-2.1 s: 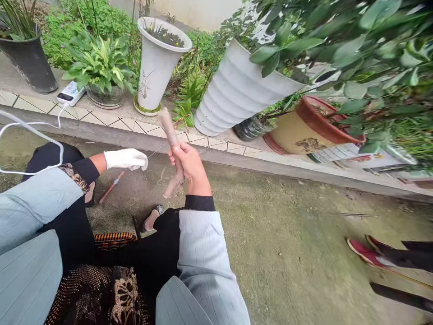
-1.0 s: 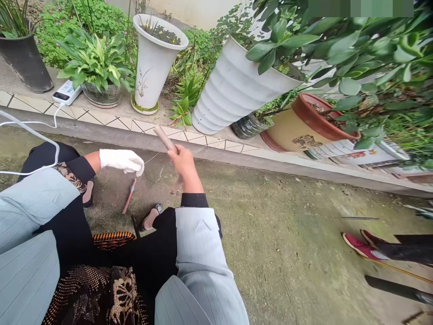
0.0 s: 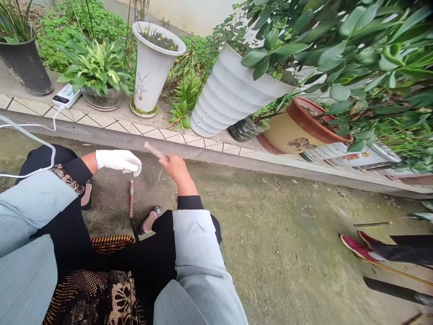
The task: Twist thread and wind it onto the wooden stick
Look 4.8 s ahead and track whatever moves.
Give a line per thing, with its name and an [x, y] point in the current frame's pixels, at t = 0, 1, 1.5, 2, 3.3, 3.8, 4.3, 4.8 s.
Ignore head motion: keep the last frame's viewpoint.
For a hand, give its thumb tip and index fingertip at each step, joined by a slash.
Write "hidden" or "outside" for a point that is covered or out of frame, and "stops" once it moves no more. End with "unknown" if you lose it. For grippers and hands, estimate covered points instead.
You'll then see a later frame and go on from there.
pale bent wooden stick: [163, 159] [155, 169] [161, 156] [152, 174] [139, 180] [146, 176] [147, 177] [145, 174]
thin pale thread: [149, 162] [143, 169] [148, 157] [145, 174] [125, 181] [133, 186] [132, 177] [133, 183]
thin reddish spool rod: [131, 199] [131, 198] [131, 199] [134, 198] [125, 210] [125, 218] stops
left hand: [139, 171]/[135, 176] [139, 169]/[136, 173] [142, 162]/[138, 167] [140, 176]/[136, 180] [121, 179]/[118, 184] [123, 192]/[121, 196] [124, 179]/[124, 183] [126, 191]/[125, 194]
right hand: [160, 161]/[163, 162] [154, 174]/[155, 172] [155, 159]/[151, 158] [149, 180]/[151, 179] [136, 189]/[133, 182] [145, 181]/[147, 178] [144, 185]/[139, 177] [145, 180]/[145, 177]

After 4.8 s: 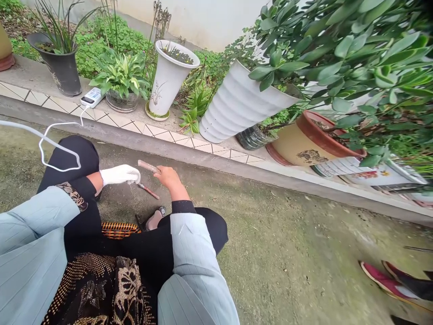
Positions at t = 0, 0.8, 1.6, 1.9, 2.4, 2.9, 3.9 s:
pale bent wooden stick: [156, 170] [171, 160] [163, 164] [162, 167] [162, 163] [160, 170] [147, 193]
thin pale thread: [145, 176] [154, 159] [149, 165] [149, 173] [149, 165] [148, 178] [142, 186]
left hand: [139, 180]/[138, 184] [142, 172]/[141, 177] [138, 173]/[137, 178] [140, 182]/[138, 186] [141, 172]/[139, 177] [140, 185]/[137, 189] [140, 182]/[136, 186]
right hand: [155, 176]/[156, 173] [167, 158]/[166, 161] [158, 168]/[155, 166] [160, 171]/[159, 167] [158, 169]/[157, 169] [161, 176]/[162, 173] [153, 197]/[149, 196]

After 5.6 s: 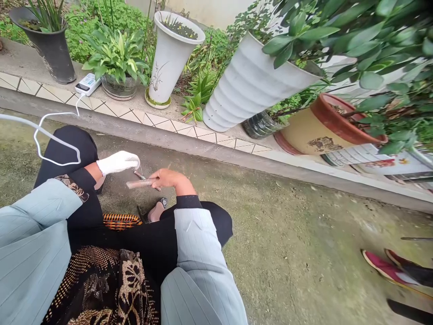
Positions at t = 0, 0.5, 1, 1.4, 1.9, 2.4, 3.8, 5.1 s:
pale bent wooden stick: [149, 182] [169, 155] [153, 183] [173, 153] [148, 187] [166, 160] [179, 148] [157, 170]
thin pale thread: [142, 172] [154, 159] [144, 175] [155, 157] [141, 174] [152, 166] [158, 154] [145, 169]
thin reddish spool rod: [142, 177] [142, 177] [142, 177] [142, 177] [142, 177] [151, 183] [149, 180] [146, 178]
left hand: [138, 165]/[137, 169] [140, 174]/[138, 179] [138, 168]/[136, 172] [141, 175]/[139, 180] [137, 164]/[137, 167] [141, 174]/[139, 178] [141, 171]/[138, 177] [140, 171]/[138, 174]
right hand: [153, 187]/[151, 187] [164, 154]/[165, 154] [158, 190]/[153, 188] [168, 151]/[166, 146] [155, 195]/[147, 191] [165, 166]/[164, 163] [173, 151]/[170, 146] [161, 177]/[158, 174]

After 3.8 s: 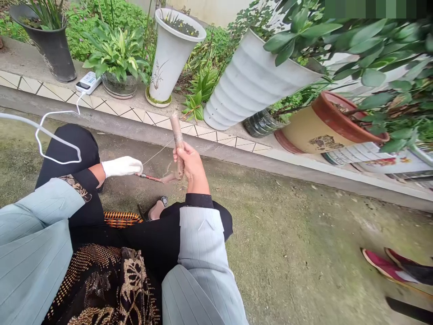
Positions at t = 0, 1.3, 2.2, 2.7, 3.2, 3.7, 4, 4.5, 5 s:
pale bent wooden stick: [179, 146] [158, 168] [168, 157] [149, 180] [153, 178] [158, 156] [151, 184] [167, 155] [177, 149]
thin pale thread: [158, 153] [146, 167] [154, 163] [142, 167] [145, 174] [149, 163] [145, 178] [153, 164] [158, 151]
thin reddish spool rod: [150, 178] [147, 175] [148, 165] stops
left hand: [142, 169]/[139, 175] [141, 169]/[139, 173] [141, 171]/[139, 176] [138, 156]/[137, 161] [141, 170]/[138, 174] [143, 173]/[140, 177] [141, 174]/[138, 178] [144, 175]/[140, 180] [143, 168]/[140, 174]
right hand: [173, 150]/[171, 144] [162, 175]/[159, 173] [167, 162]/[167, 159] [156, 189]/[145, 179] [159, 184]/[154, 183] [155, 160]/[156, 159] [156, 191]/[153, 191] [164, 159]/[164, 152] [173, 149]/[168, 143]

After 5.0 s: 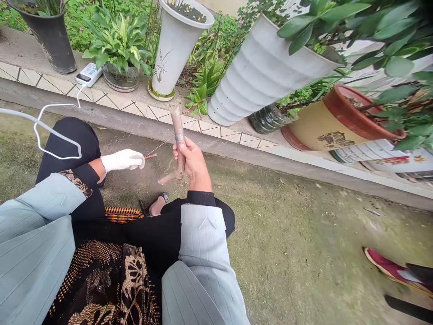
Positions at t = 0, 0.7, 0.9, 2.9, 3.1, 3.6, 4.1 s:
pale bent wooden stick: [180, 144] [153, 187] [169, 161] [176, 147] [170, 165] [177, 149] [157, 179]
thin pale thread: [160, 146] [147, 173] [154, 163] [159, 163] [154, 169] [161, 150] [147, 170]
left hand: [144, 164]/[142, 170] [143, 164]/[140, 168] [145, 162]/[142, 167] [145, 181]/[142, 186] [143, 171]/[140, 176] [146, 169]/[142, 174] [144, 164]/[140, 169]
right hand: [175, 144]/[171, 138] [161, 189]/[153, 188] [167, 170]/[156, 159] [173, 151]/[174, 146] [171, 170]/[170, 167] [173, 148]/[170, 145] [163, 187]/[152, 180]

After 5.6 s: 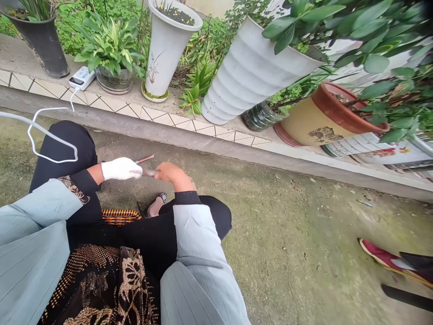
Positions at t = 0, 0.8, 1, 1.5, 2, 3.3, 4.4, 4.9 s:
pale bent wooden stick: [154, 172] [152, 189] [166, 152] [150, 187] [168, 154] [168, 152] [161, 158] [178, 146]
thin pale thread: [145, 173] [146, 175] [154, 155] [144, 176] [154, 165] [153, 158] [150, 166] [159, 153]
right hand: [156, 179]/[156, 178] [160, 193]/[155, 192] [160, 156]/[159, 156] [157, 189]/[153, 187] [168, 160]/[168, 158] [162, 153]/[161, 153] [161, 163]/[161, 162] [170, 146]/[167, 147]

